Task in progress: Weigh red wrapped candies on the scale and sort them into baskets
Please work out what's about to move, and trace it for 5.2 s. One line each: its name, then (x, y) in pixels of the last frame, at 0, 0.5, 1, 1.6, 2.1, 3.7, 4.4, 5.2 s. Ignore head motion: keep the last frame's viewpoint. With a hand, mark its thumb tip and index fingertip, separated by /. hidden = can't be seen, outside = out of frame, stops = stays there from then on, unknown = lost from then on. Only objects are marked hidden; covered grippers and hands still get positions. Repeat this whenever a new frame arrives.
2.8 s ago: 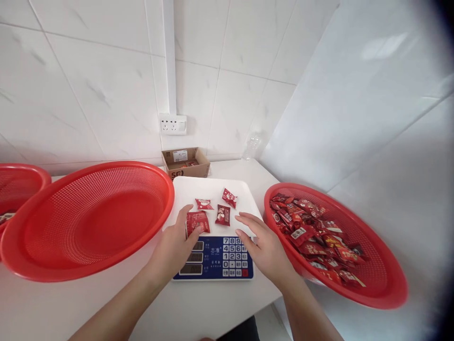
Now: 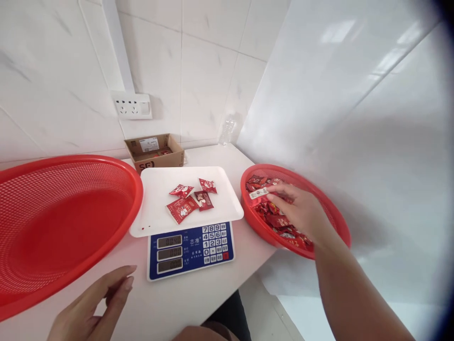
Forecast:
dark red candy packet: (203, 200) (203, 200) (203, 200) (203, 200) (203, 200) (203, 200) (203, 200) (193, 192)
small red and white candy: (182, 190) (182, 190) (182, 190) (182, 190) (182, 190) hidden (52, 200) (52, 200)
red candy with white label: (258, 194) (201, 200) (201, 200) (201, 200) (201, 200) hidden hidden hidden
right hand: (269, 196)/(264, 192) (222, 204)/(218, 190) (263, 223)/(262, 213) (263, 224)/(260, 216) stops

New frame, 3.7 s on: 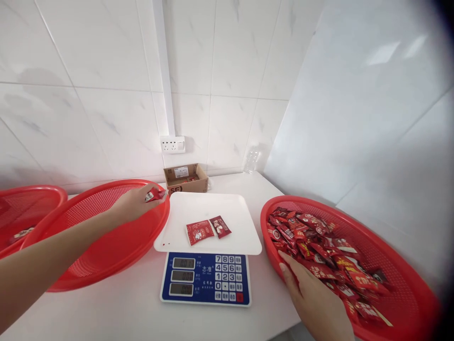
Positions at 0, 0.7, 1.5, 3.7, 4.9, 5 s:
large red candy packet: (199, 231) (204, 230) hidden (105, 225) stops
dark red candy packet: (220, 226) (220, 226) (210, 216) hidden hidden hidden
small red candy with gold print: hidden hidden hidden hidden (255, 195) (230, 198)
small orange-red candy: hidden hidden hidden hidden (251, 211) (229, 213)
red packet with flower pattern: hidden hidden hidden hidden (264, 231) (240, 228)
right hand: (284, 266)/(280, 255) (284, 266)/(280, 255) (284, 266)/(280, 255) (303, 243)/(296, 240) (258, 207)/(256, 199) (236, 209)/(234, 201)

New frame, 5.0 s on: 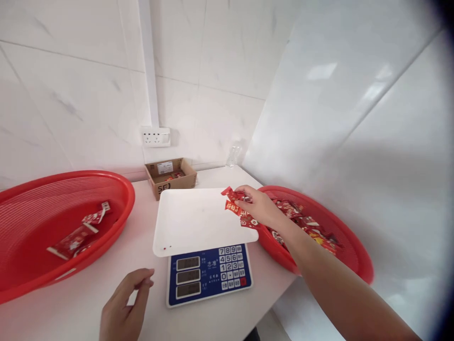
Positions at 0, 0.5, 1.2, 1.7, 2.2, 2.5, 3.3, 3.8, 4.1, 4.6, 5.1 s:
small red candy with gold print: (228, 192) (194, 217) stops
small orange-red candy: (232, 207) (204, 222) (198, 235) stops
red packet with flower pattern: (249, 220) (213, 223) (218, 225) stops
red candy with black lettering on white: hidden (214, 200) (225, 194) (182, 314) (198, 323) (208, 302) (207, 222) stops
small red candy with yellow label: hidden hidden hidden hidden hidden (237, 293) (236, 267) (236, 253) (220, 239) (212, 239) (213, 239)
small orange-red candy: hidden hidden hidden hidden (191, 326) (188, 325) outside (194, 340) (195, 340) stops
left hand: (148, 282)/(148, 275) (146, 282)/(151, 277) (150, 280)/(153, 276) (185, 322)/(198, 286) (203, 340)/(207, 306) (199, 333)/(199, 325) outside/(202, 338) outside outside outside outside/(203, 340)
right hand: (236, 202)/(233, 195) (212, 201)/(210, 196) (221, 195)/(221, 193) (183, 328)/(170, 313) (199, 322)/(197, 326) (215, 291)/(220, 302) (238, 253)/(230, 242) (231, 253)/(227, 243) (218, 241)/(207, 226) (221, 238)/(216, 235) outside

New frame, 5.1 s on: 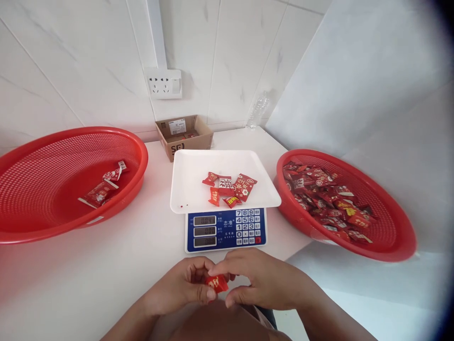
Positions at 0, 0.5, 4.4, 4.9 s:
right hand: (223, 308)/(208, 284) (221, 279)/(213, 289) unknown

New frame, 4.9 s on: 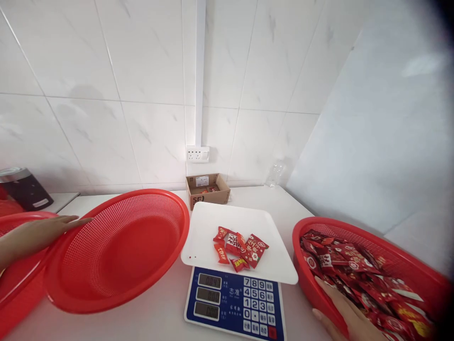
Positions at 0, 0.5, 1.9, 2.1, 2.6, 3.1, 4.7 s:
red plastic basket: hidden (128, 258) (128, 258) (128, 258) (128, 258) (128, 258) (118, 257)

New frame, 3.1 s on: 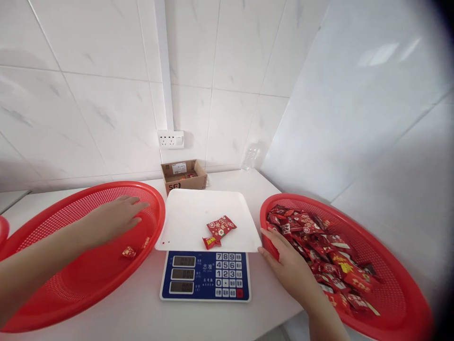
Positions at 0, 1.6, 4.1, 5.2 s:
red plastic basket: (79, 256) (64, 257) (83, 240) (83, 240)
red packet with round emblem: hidden hidden (291, 214) (217, 222)
left hand: (145, 217)/(155, 210) (112, 297)/(128, 262) unknown
right hand: (263, 246)/(261, 232) (262, 248)/(261, 234) (287, 212)/(286, 210) (214, 222)/(226, 208)

